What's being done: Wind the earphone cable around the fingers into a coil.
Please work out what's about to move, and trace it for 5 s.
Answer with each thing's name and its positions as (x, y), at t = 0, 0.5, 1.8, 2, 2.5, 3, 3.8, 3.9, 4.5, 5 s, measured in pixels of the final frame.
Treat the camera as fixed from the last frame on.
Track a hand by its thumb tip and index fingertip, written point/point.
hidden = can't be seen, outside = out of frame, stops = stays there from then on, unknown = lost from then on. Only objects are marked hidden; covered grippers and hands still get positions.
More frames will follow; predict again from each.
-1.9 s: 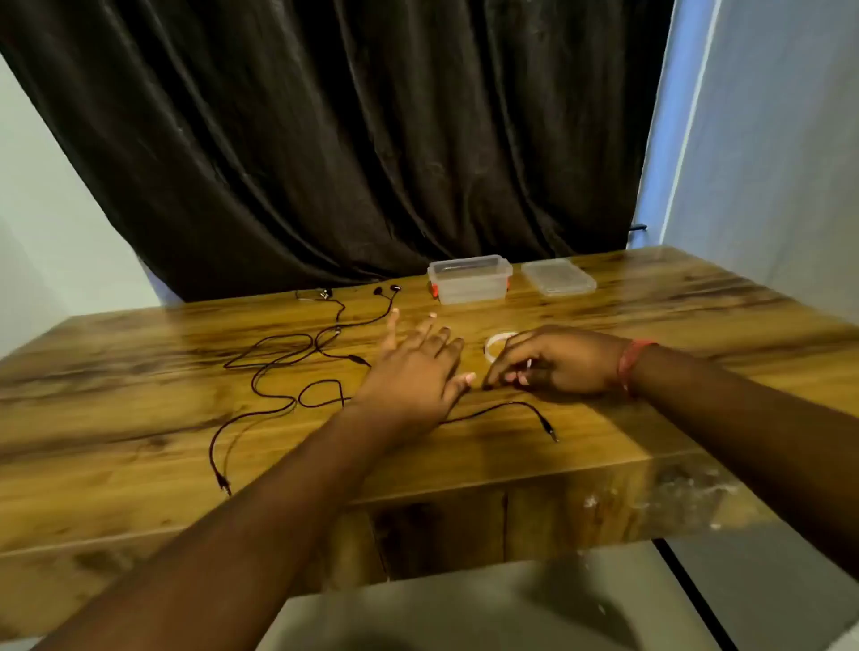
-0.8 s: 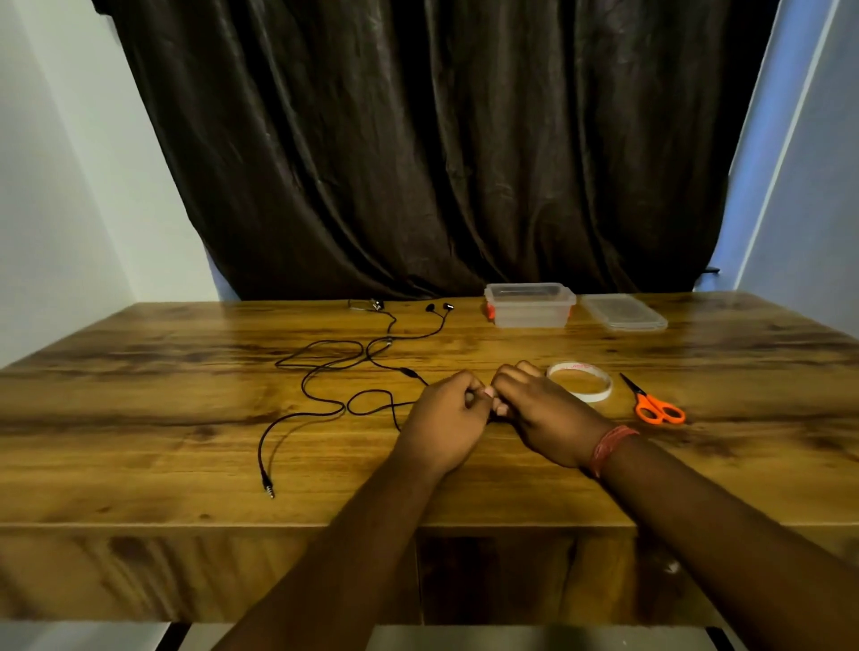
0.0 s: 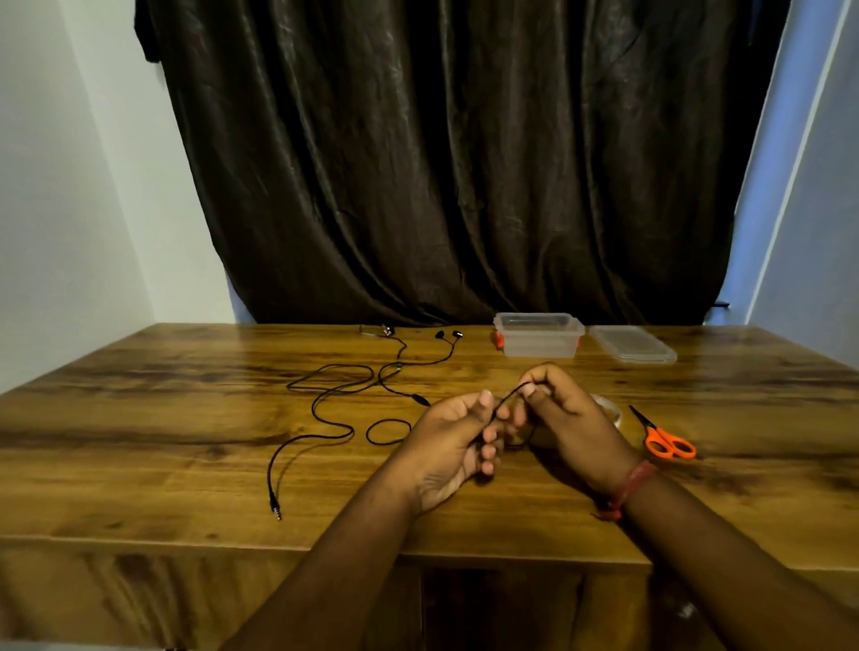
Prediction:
black wired earphones: (429, 404) (455, 417) (484, 412) (504, 428) (473, 400) (502, 429) (473, 398) (484, 409) (490, 414) (481, 404)
left hand: (494, 395)/(513, 414) (453, 375)/(468, 369) (486, 408)/(505, 404) (500, 422)/(523, 422) (469, 388)/(484, 371) (497, 421)/(519, 419) (471, 391)/(485, 374) (480, 401)/(497, 386) (486, 407)/(509, 394) (477, 402)/(495, 385)
right hand: (525, 387)/(515, 395) (473, 446)/(479, 449) (511, 409)/(502, 418) (528, 386)/(525, 401) (479, 448)/(481, 449) (521, 398)/(517, 408) (484, 443)/(485, 448) (496, 427)/(488, 433) (507, 414)/(501, 419) (492, 434)/(492, 442)

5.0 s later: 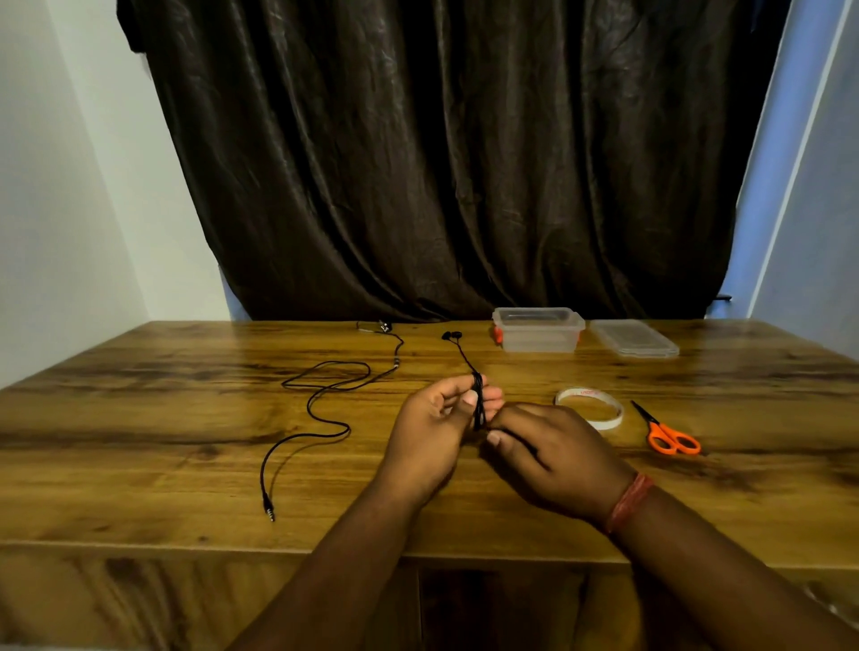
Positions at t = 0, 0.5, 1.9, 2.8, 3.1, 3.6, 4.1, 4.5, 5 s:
black wired earphones: (479, 400) (501, 430) (495, 416) (499, 430) (489, 413) (468, 400) (494, 432) (497, 444) (494, 445)
left hand: (476, 398)/(494, 381) (497, 425)/(525, 418) (489, 412)/(516, 397) (492, 418)/(521, 416) (481, 402)/(507, 398) (457, 391)/(474, 383) (489, 420)/(506, 435) stops
right hand: (491, 431)/(491, 439) (522, 390)/(519, 403) (511, 408)/(506, 416) (526, 384)/(523, 396) (511, 403)/(511, 412) (494, 420)/(495, 426) (504, 417)/(486, 402) (505, 419)/(498, 411) (496, 422)/(498, 427)

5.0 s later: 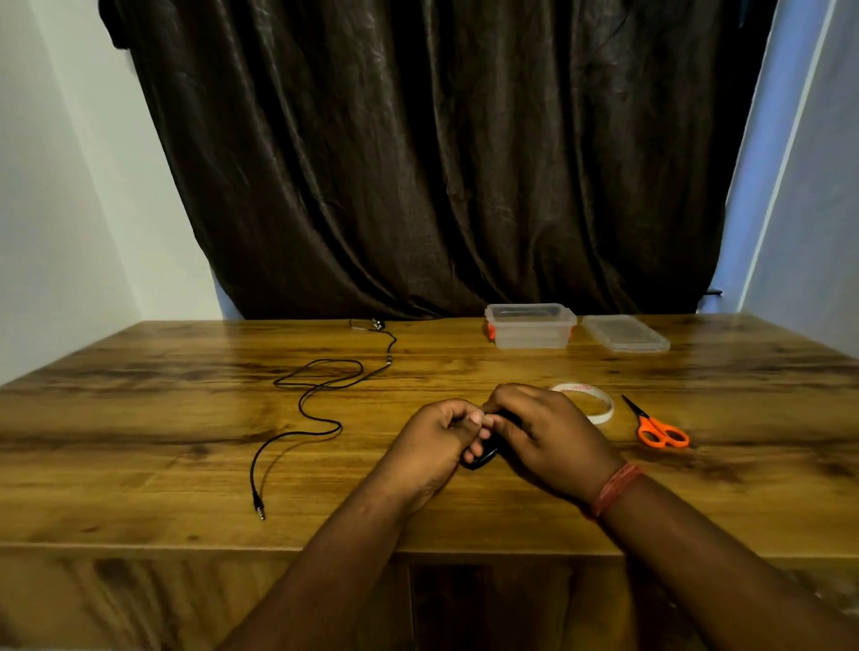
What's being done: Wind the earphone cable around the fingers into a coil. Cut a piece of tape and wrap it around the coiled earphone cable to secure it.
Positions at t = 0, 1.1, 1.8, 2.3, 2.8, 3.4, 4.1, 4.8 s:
black wired earphones: (485, 440) (494, 425) (491, 426) (493, 427) (493, 426) (441, 392) (451, 389) (469, 388)
white tape roll: (581, 403) (581, 403) (581, 403) (581, 403) (581, 403) (573, 403) (517, 406) (515, 404)
left hand: (478, 415)/(494, 427) (484, 408)/(486, 403) (475, 416)/(495, 412) (478, 418)/(494, 415) (470, 392)/(501, 413) (392, 359)/(438, 369) (483, 401)/(470, 385) (490, 407)/(487, 409)
right hand: (486, 417)/(488, 422) (499, 399)/(499, 405) (503, 396)/(503, 402) (501, 399)/(500, 402) (502, 397)/(500, 399) (556, 404)/(552, 394) (514, 416)/(507, 380) (512, 418)/(504, 383)

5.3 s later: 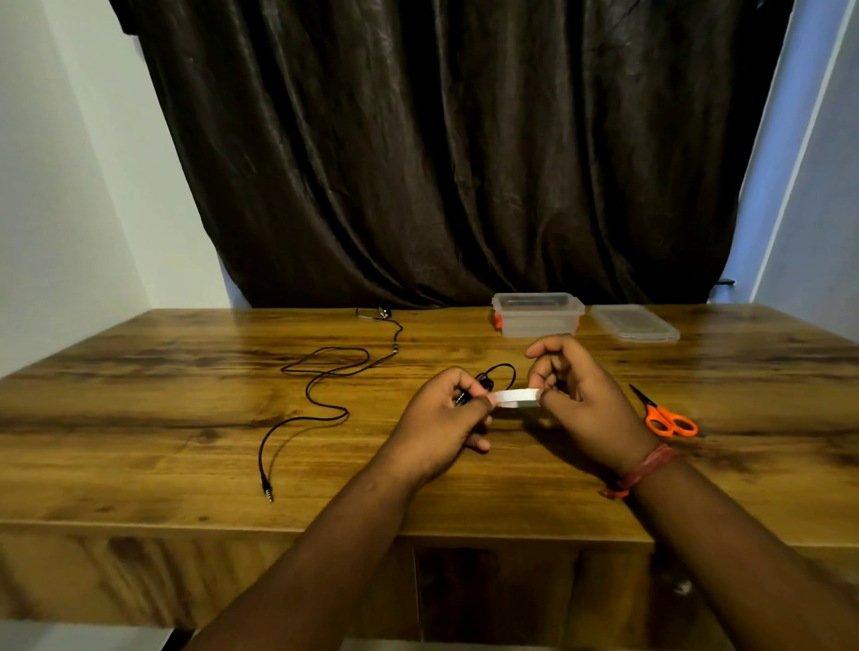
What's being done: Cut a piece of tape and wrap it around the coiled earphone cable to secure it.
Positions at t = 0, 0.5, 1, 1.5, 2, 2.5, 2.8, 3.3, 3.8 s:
black wired earphones: (481, 385) (495, 386) (494, 387) (483, 381) (459, 370) (446, 373) (444, 373) (448, 374) (458, 377)
white tape roll: (519, 397) (550, 402) (548, 400) (536, 393) (504, 370) (479, 361) (474, 362) (486, 372) (503, 378)
orange-handled scissors: (663, 416) (663, 416) (663, 416) (663, 416) (652, 413) (604, 442) (535, 417) (523, 429) (520, 421)
left hand: (492, 399)/(485, 401) (495, 403)/(490, 399) (495, 404)/(487, 398) (488, 390)/(480, 385) (465, 373)/(459, 371) (448, 368)/(441, 364) (446, 367)/(440, 364) (456, 373)/(448, 371) (465, 379)/(459, 374)
right hand: (538, 389)/(526, 354) (577, 374)/(561, 336) (582, 374)/(567, 336) (575, 356)/(565, 338) (662, 427)/(668, 426) (610, 451)/(619, 448) (545, 426)/(537, 424) (525, 429)/(498, 429) (525, 413)/(492, 430)

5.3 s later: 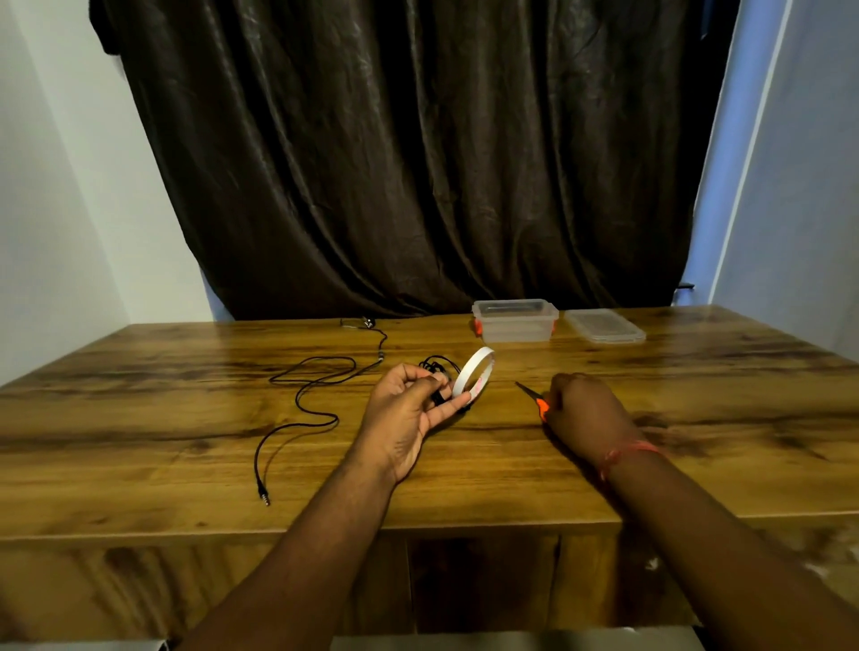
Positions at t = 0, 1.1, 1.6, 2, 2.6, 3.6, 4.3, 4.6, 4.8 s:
black wired earphones: (436, 378) (438, 382) (446, 386) (473, 399) (483, 408) (474, 416) (482, 412) stops
white tape roll: (472, 376) (548, 355) (589, 393) stops
left hand: (445, 382)/(437, 379) (440, 373)/(433, 373) (452, 382)/(446, 383) (484, 412)/(474, 409) (489, 418)/(480, 416) (477, 400)/(486, 418) (469, 395)/(478, 397) stops
right hand: (550, 405)/(552, 403) (553, 380)/(549, 379) (589, 403)/(581, 392) (487, 427)/(480, 396) (498, 421)/(501, 419) (490, 384)/(487, 394) (501, 380)/(500, 389) (499, 384)/(493, 391) (498, 385)/(489, 393)

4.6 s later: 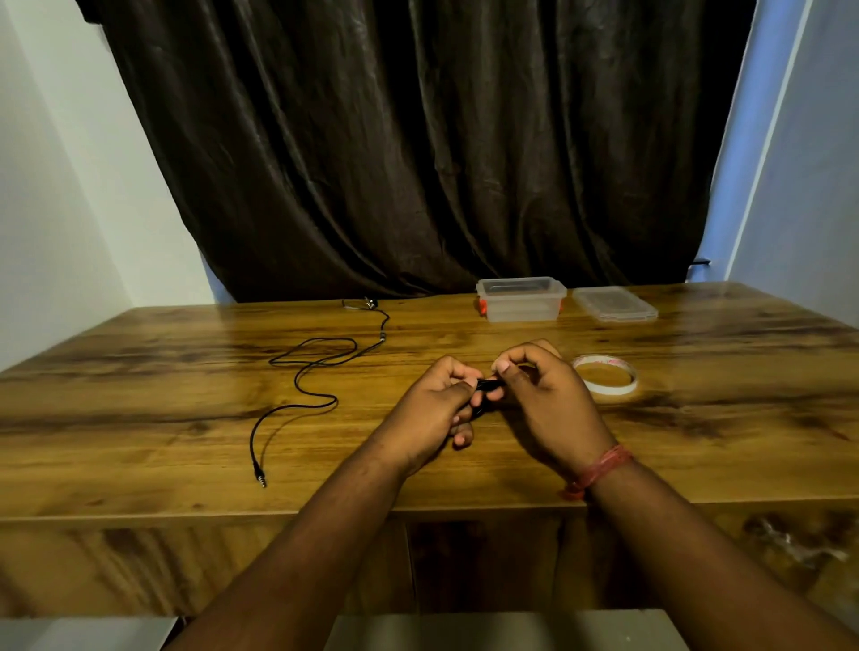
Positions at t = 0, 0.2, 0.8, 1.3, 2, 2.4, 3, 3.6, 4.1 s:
right hand: (502, 364)/(495, 371) (500, 365)/(491, 373) (504, 367)/(490, 367) (496, 391)/(476, 366) (487, 383)/(486, 362) (485, 386)/(479, 366) (503, 369)/(495, 365) (488, 385)/(479, 383) (481, 406)/(479, 394)

